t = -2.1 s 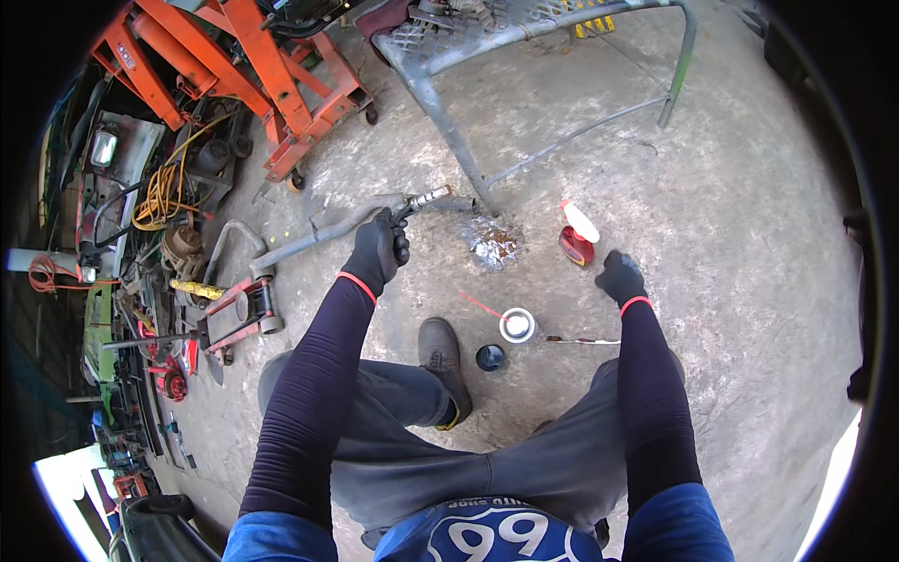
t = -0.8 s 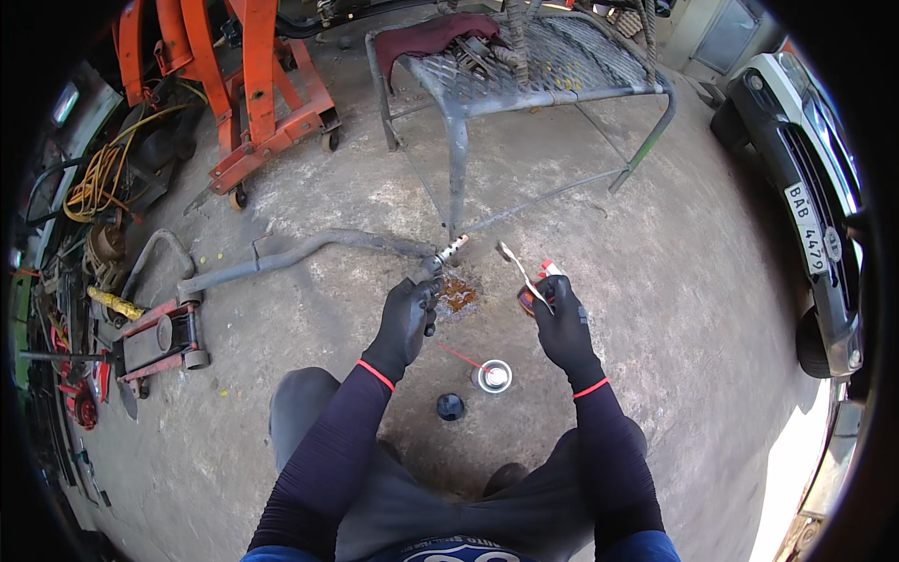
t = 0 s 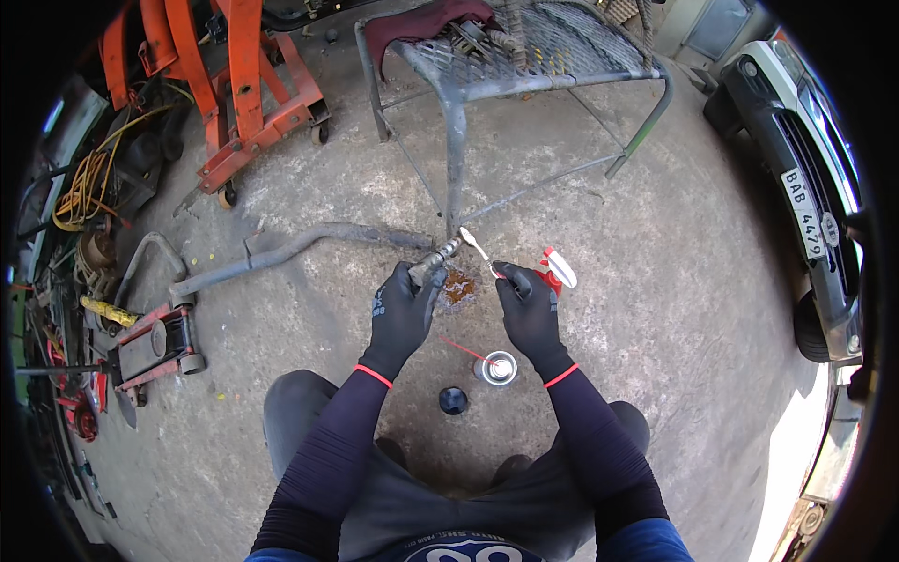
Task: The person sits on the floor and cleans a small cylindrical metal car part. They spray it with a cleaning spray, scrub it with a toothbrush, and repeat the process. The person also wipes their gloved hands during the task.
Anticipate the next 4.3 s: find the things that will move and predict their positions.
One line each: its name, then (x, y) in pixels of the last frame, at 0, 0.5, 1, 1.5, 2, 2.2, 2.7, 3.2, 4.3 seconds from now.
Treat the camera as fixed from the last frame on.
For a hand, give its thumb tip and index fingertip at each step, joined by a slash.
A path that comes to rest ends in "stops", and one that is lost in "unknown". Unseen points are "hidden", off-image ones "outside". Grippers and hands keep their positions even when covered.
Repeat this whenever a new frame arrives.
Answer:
cylindrical metal solenoid valve: (435, 260) (444, 264) (445, 271) (441, 271) (443, 273) (445, 276) (450, 282) (464, 278) (427, 268)
white toothbrush: (485, 256) (486, 269) (516, 245) (498, 255) (500, 263) (503, 262) (502, 268) (518, 256) (486, 265)
left hand: (441, 276)/(422, 285) (448, 281)/(426, 283) (449, 288)/(429, 288) (447, 292)/(424, 289) (447, 294)/(425, 289) (447, 292)/(427, 288) (454, 301)/(433, 294) (454, 302)/(441, 282) (432, 282)/(422, 283)
right hand: (496, 286)/(495, 270) (505, 280)/(501, 267) (525, 264)/(530, 272) (524, 267)/(525, 274) (516, 276)/(518, 282) (525, 270)/(529, 279) (521, 276)/(524, 282) (531, 269)/(534, 279) (502, 275)/(507, 283)

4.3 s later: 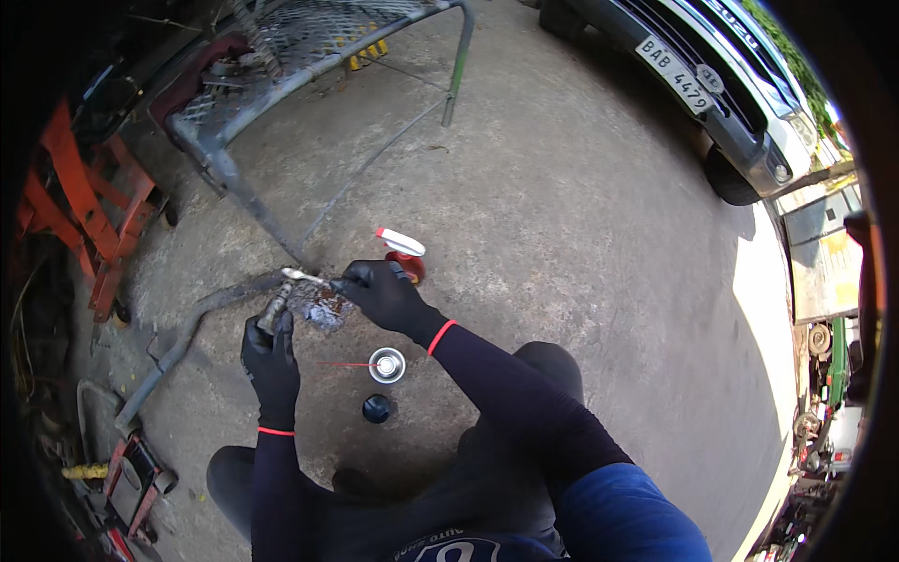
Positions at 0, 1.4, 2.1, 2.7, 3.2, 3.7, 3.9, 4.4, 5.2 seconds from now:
white toothbrush: (315, 280) (330, 270) (334, 265) (329, 279) (332, 274) (329, 267) (326, 274) (333, 261) (330, 269)
left hand: (284, 317)/(280, 322) (250, 320)/(266, 350) (256, 320)/(270, 352) (261, 320)/(273, 352) (257, 319)/(270, 352) (255, 318)/(270, 350) (260, 318)/(273, 347) (254, 316)/(267, 342) (250, 317)/(263, 341)

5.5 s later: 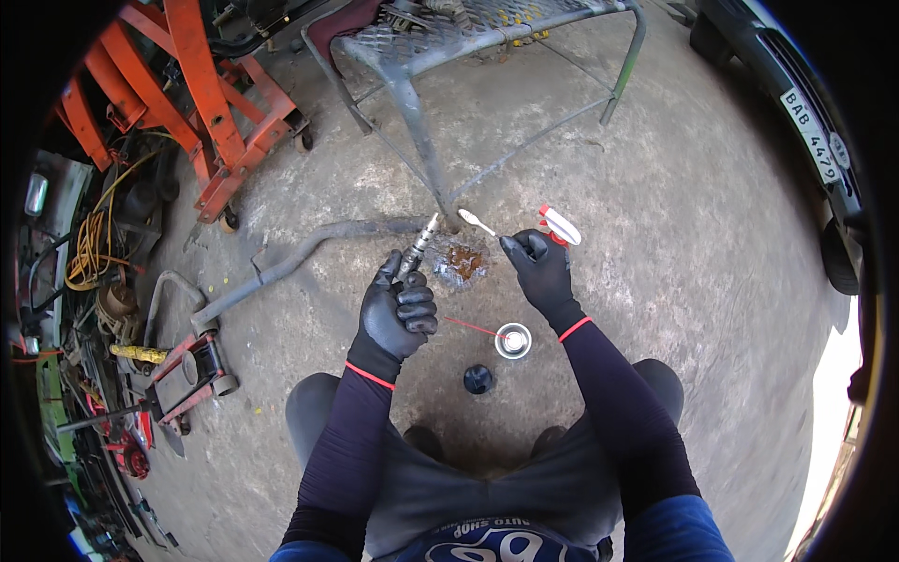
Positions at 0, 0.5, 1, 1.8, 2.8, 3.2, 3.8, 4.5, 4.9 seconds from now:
cylindrical metal solenoid valve: (417, 249) (418, 253) (430, 244) (417, 254) (401, 259) (407, 265) (405, 270) (418, 276) (408, 265)
white toothbrush: (486, 228) (481, 237) (466, 247) (464, 234) (501, 220) (469, 249) (510, 246) (498, 246) (483, 249)
left hand: (393, 253)/(406, 282) (395, 254)/(407, 283) (404, 249)/(420, 277) (427, 271)/(413, 270) (395, 276)/(398, 270) (378, 287)/(393, 276) (396, 293)/(394, 279) (400, 291)/(403, 284) (389, 281)/(392, 275)
right hand: (502, 242)/(510, 252) (498, 246)/(505, 254) (486, 262)/(492, 267) (482, 247)/(492, 263) (515, 227)/(518, 250) (490, 251)/(492, 270) (515, 245)/(534, 260) (505, 252)/(523, 266) (498, 261)/(517, 272)

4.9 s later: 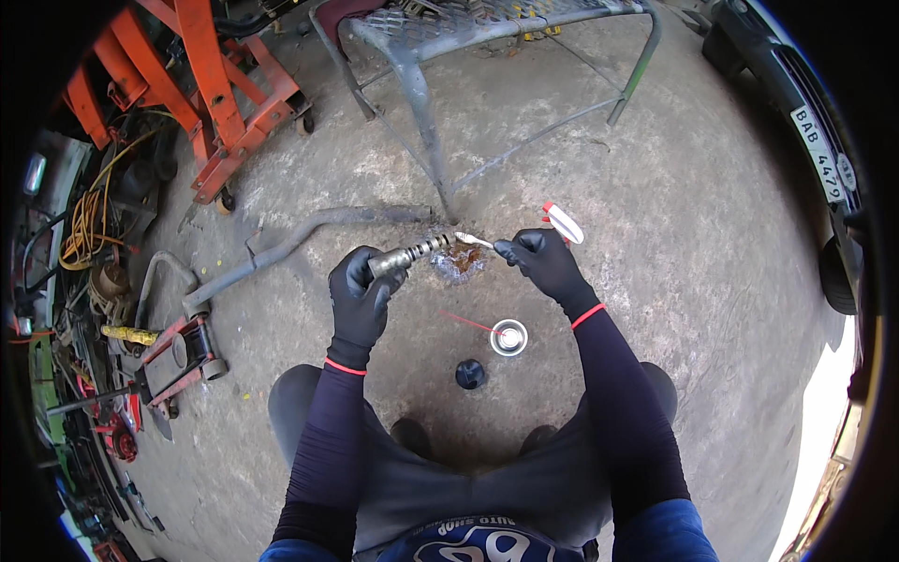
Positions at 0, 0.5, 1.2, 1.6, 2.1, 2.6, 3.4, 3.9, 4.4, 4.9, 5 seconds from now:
cylindrical metal solenoid valve: (406, 256) (366, 244) (424, 215) (433, 216) (425, 220) (419, 218) (426, 217) (424, 221) (430, 228) (430, 214) (432, 212)
white toothbrush: (483, 243) (476, 262) (447, 211) (450, 193) (430, 193) (425, 191) (404, 205) (396, 200) (382, 204) (384, 203) (421, 176)
left hand: (387, 271)/(390, 265) (353, 260)/(365, 259) (396, 206)/(413, 235) (405, 212)/(405, 236) (400, 215)/(391, 238) (394, 215)/(390, 233) (403, 220)/(395, 232) (418, 229)/(402, 234) (436, 237)/(416, 233) (399, 213)/(419, 234) (401, 216)/(423, 226)
right hand: (498, 256)/(517, 269) (503, 267)/(512, 273) (526, 217)/(550, 233) (518, 205)/(546, 232) (497, 210)/(525, 237) (498, 203)/(520, 230) (479, 226)/(502, 256) (477, 219)/(502, 255) (470, 220)/(504, 254) (462, 226)/(492, 245) (490, 205)/(511, 231)

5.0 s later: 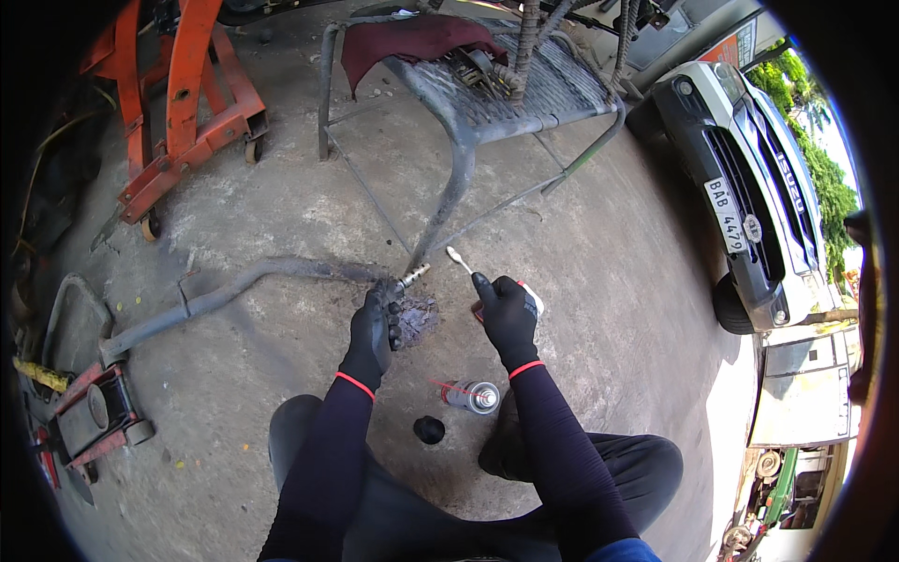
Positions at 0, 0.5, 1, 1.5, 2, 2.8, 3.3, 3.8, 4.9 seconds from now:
cylindrical metal solenoid valve: (409, 280) (401, 293) (398, 294) (364, 302) (364, 292) (365, 289) (372, 290) (381, 292) (381, 294)
white toothbrush: (465, 266) (463, 262) (459, 301) (497, 355) stops
aerosol can with red straw: (471, 395) (471, 395) (471, 395) (471, 395) (465, 377) (528, 398) (445, 402) (446, 396) (470, 412)
left hand: (378, 280)/(397, 292) (376, 291)/(389, 317) (370, 296)/(389, 317) (365, 308)/(353, 314) (362, 287)/(359, 297) (362, 275)/(355, 285) (364, 280)/(361, 290) (374, 282)/(371, 292) (376, 284)/(378, 289)
right hand: (473, 280)/(485, 304) (472, 277)/(487, 296) (473, 312)/(487, 324) (493, 410)/(502, 366) (467, 371)/(491, 340) (531, 366)/(570, 319) (425, 395)/(442, 341) (426, 384)/(442, 337) (445, 389)/(463, 341)

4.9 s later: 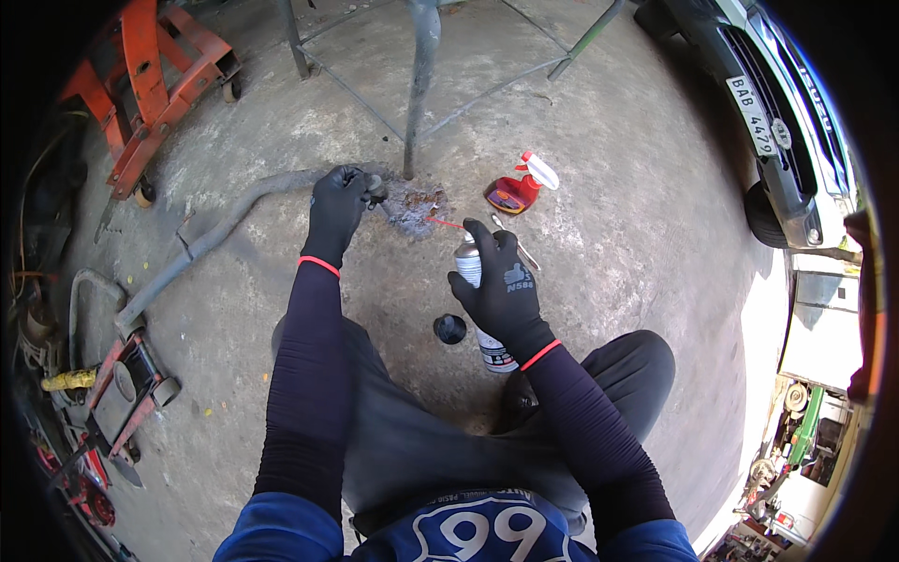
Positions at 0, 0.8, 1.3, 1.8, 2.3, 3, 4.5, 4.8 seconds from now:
cylindrical metal solenoid valve: (375, 185) (375, 186) (372, 189) (368, 189) (365, 188) (376, 193) (392, 193) (394, 193)
aerosol can with red straw: (482, 298) (511, 255) (500, 263) (499, 267) (506, 264) (512, 262) (501, 262) (494, 271)
left hand: (368, 176)/(372, 182) (346, 182)/(350, 179) (340, 182)/(347, 181) (332, 182)/(339, 180) (327, 182)/(337, 182) (348, 199)/(357, 191) (368, 201)/(366, 187) (370, 200)/(369, 187)
right hand: (452, 275)/(466, 219) (473, 239)/(480, 184) (468, 250)/(472, 194) (466, 250)/(474, 190) (473, 247)/(481, 191) (479, 243)/(492, 184) (471, 243)/(484, 190) (463, 250)/(474, 191)

